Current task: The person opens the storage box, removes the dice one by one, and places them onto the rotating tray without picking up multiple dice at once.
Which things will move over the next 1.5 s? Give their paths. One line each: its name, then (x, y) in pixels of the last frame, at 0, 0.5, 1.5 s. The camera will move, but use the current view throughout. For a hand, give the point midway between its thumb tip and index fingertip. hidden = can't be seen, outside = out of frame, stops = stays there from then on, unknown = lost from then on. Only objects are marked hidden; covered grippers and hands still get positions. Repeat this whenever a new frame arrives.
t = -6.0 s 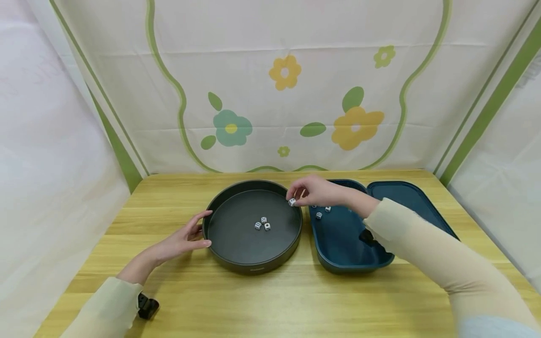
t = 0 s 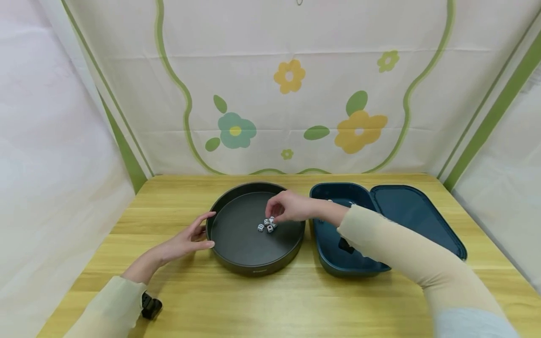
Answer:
small white die: (271, 220) (257, 232) (259, 241)
right hand: (270, 223) (256, 236) (296, 222)

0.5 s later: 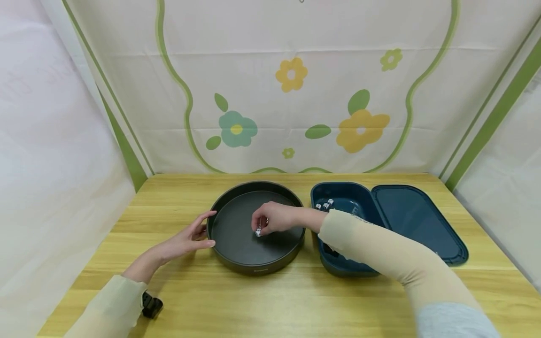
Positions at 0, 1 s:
right hand: (257, 236) (298, 222)

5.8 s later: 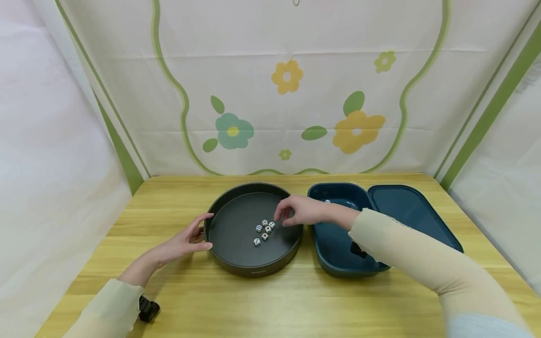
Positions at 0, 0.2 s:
right hand: (280, 224) (296, 219)

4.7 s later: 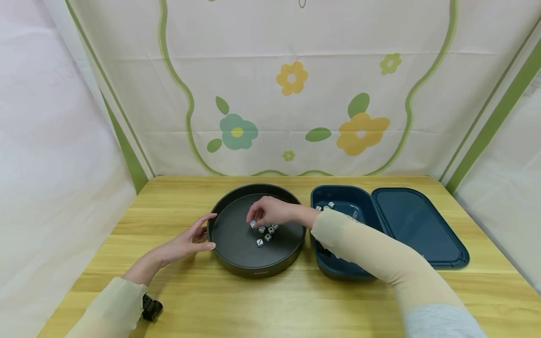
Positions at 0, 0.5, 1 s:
right hand: (250, 226) (260, 218) (293, 210)

